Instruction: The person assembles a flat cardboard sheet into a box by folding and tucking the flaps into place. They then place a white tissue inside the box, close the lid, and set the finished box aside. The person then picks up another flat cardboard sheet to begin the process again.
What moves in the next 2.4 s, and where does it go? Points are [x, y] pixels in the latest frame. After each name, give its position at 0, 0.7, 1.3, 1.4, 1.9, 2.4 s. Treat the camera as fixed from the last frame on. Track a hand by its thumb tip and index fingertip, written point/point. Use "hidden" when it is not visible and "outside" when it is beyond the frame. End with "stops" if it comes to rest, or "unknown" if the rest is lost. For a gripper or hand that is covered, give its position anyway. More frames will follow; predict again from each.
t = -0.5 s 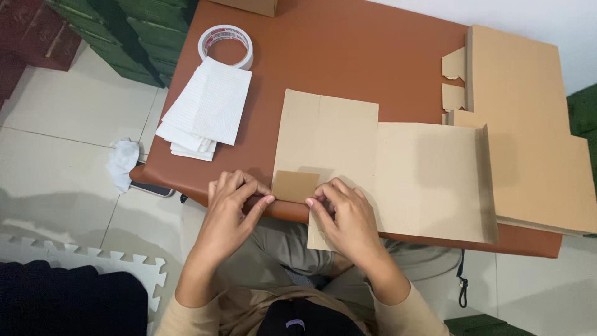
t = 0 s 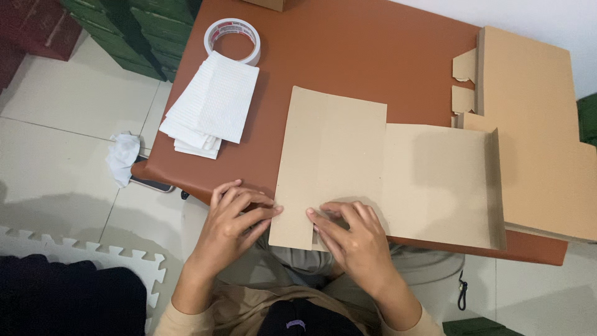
flat brown cardboard box blank: [382, 177] [381, 178] [381, 177] [382, 177] [384, 180] [390, 160]
left hand: [271, 219]/[276, 216] [283, 192]/[263, 189] [264, 187]/[293, 174] [266, 186]/[287, 175] [258, 192]/[291, 175] [279, 210]/[277, 166]
right hand: [317, 227]/[309, 217] [314, 205]/[316, 197] [281, 227]/[271, 196] [288, 227]/[271, 195] [315, 256]/[325, 215] [392, 250]/[387, 247]

